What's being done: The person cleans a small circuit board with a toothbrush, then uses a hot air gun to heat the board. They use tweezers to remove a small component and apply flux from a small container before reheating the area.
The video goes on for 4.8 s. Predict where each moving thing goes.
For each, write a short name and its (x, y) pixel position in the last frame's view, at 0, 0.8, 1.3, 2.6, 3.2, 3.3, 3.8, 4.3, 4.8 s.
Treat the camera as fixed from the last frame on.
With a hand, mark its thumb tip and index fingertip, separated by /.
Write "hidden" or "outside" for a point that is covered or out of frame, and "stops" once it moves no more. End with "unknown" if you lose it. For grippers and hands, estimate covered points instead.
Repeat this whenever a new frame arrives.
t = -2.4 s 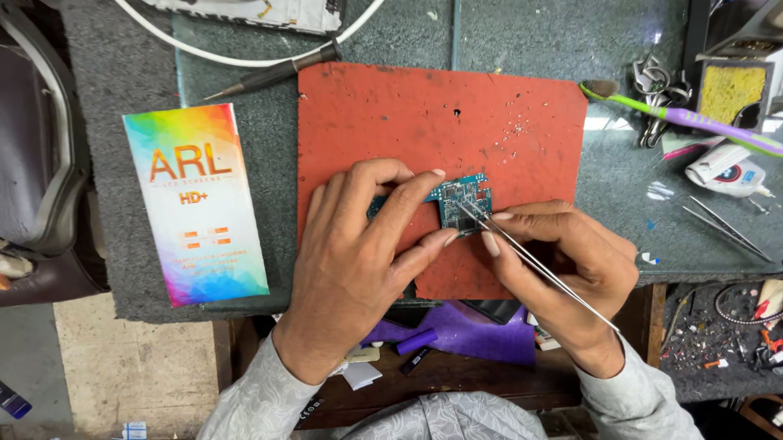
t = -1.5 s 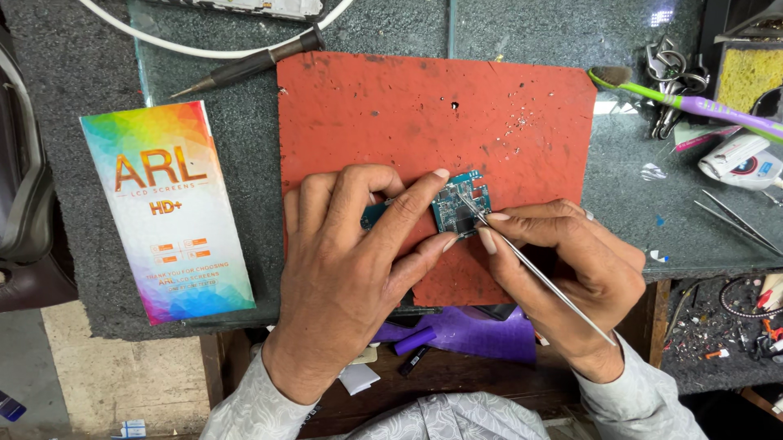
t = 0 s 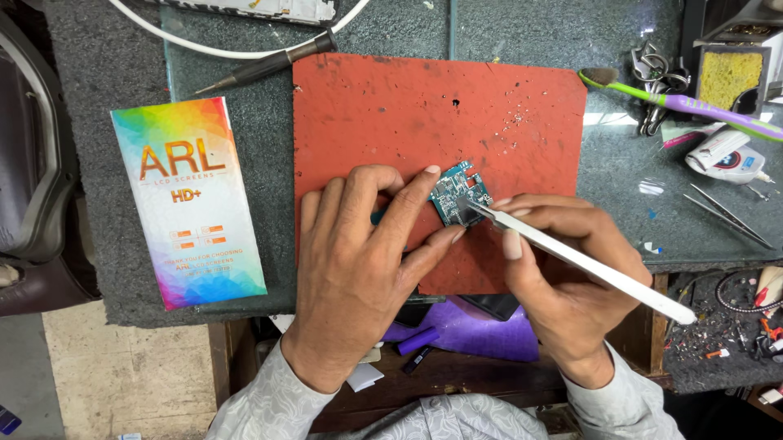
long steel tweezers: (577, 260) (516, 261) (513, 259) (519, 277) (519, 281) (516, 279) (518, 278) (521, 271) (528, 275)
right hand: (506, 225)/(528, 212) (483, 216)/(485, 197) (475, 216)/(480, 195) (475, 234)/(482, 212) (473, 234)/(483, 220) (475, 234)/(482, 216) (474, 234)/(482, 216) (482, 229)/(489, 210) (484, 233)/(493, 217)

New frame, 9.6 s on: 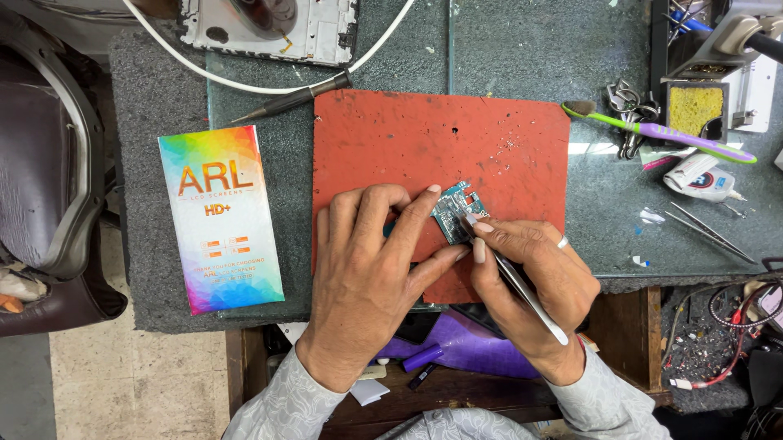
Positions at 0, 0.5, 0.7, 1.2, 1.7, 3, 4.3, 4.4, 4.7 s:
long steel tweezers: (514, 279) (524, 275) (539, 269) (603, 252) (533, 288) (517, 286) (577, 263) (591, 264) (589, 248)
left hand: (459, 255)/(432, 191) (461, 253)/(431, 185) (462, 255)/(441, 191) (466, 256)/(435, 190) (466, 256)/(434, 203) (464, 245)/(442, 186) (457, 233)/(450, 179) (451, 223)/(447, 184) (456, 210)/(454, 180)
right hand: (478, 235)/(488, 228) (490, 235)/(502, 225) (516, 233)/(517, 223) (559, 219)/(567, 203) (502, 261)/(507, 241) (480, 250)/(493, 242) (528, 238)/(540, 217) (531, 242)/(542, 223) (521, 231)/(532, 221)

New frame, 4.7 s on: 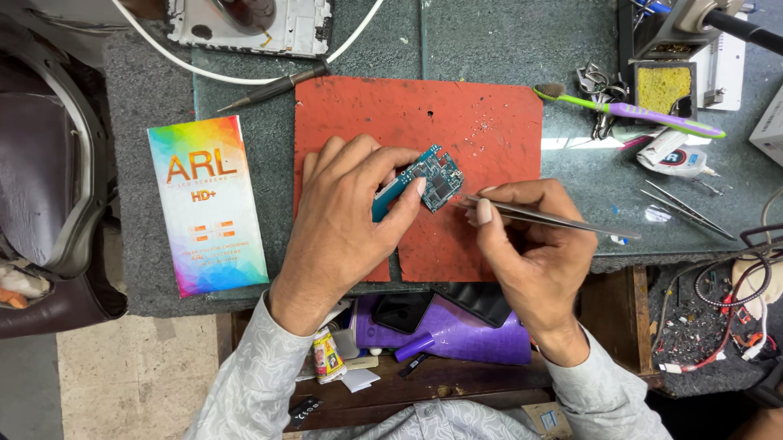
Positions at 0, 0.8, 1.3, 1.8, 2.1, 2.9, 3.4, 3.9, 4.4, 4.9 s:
long steel tweezers: (547, 219) (539, 189) (539, 192) (537, 193) (540, 192) (532, 185) (531, 185) (532, 184) (535, 181) (546, 184)
left hand: (420, 187)/(418, 159) (417, 183)/(420, 142) (417, 182)/(418, 141) (417, 183)/(418, 142) (415, 184)/(416, 139) (415, 188)/(417, 143) (417, 187)/(418, 145) (417, 187)/(417, 145) (417, 188)/(417, 146) (417, 189)/(426, 137)
right hand: (484, 207)/(495, 197) (474, 185)/(482, 183) (470, 190)/(481, 188) (471, 190)/(480, 188) (481, 185)/(488, 185) (471, 186)/(475, 186) (470, 185)/(474, 185) (471, 185)/(475, 183) (474, 183)/(475, 183) (486, 183)/(487, 182)

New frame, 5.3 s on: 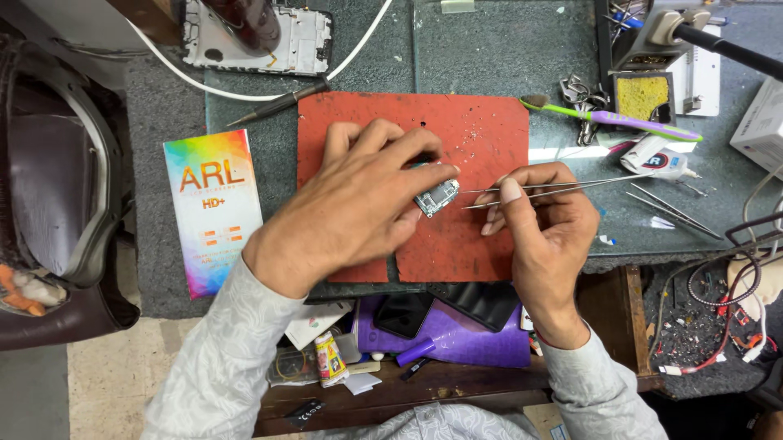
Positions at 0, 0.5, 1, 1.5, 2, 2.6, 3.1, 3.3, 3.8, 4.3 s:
small teal circuit board: (434, 193) (426, 205) (420, 209) stops
long steel tweezers: (557, 188) (519, 192) (523, 193) (517, 193) stops
left hand: (411, 220)/(448, 174) (430, 218)/(416, 169) (422, 208)/(417, 166) (417, 201)/(421, 161) stops
right hand: (508, 184)/(507, 185) (487, 195)/(489, 180) (481, 185)/(482, 180) (474, 187)/(476, 179) (469, 188)/(471, 181) stops

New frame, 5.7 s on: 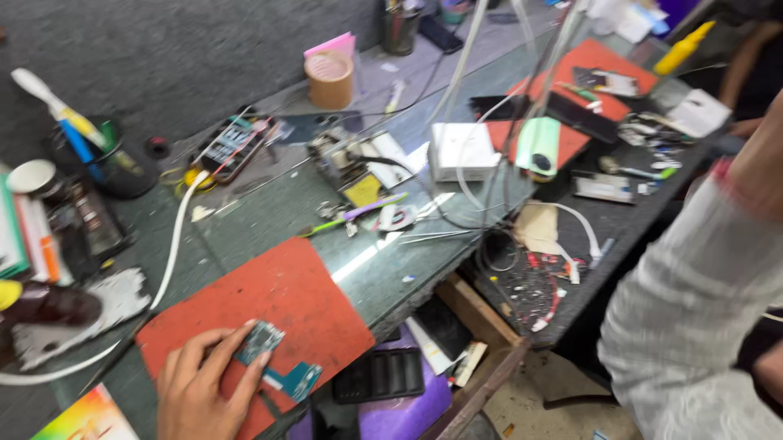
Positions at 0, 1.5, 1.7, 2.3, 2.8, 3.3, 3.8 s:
small teal circuit board: (269, 354) (268, 356) (282, 366) stops
long steel tweezers: hidden hidden (225, 231) (288, 305) (312, 300) (321, 308) (318, 342)
small yellow wire spool: (198, 181) (203, 169) (215, 258) (245, 334) (228, 343) (222, 342) (230, 342)
left hand: (262, 363)/(248, 330) (248, 357)/(229, 325) (232, 354)/(197, 316) (229, 353)/(221, 310) (216, 358)/(208, 320) (194, 359)/(200, 315) (205, 356)/(209, 317)
right hand: outside (211, 194)/(208, 166) (221, 282)/(209, 238) (259, 344)/(246, 314) (281, 308)/(264, 308) (328, 289)/(303, 310) (299, 343)/(286, 332)

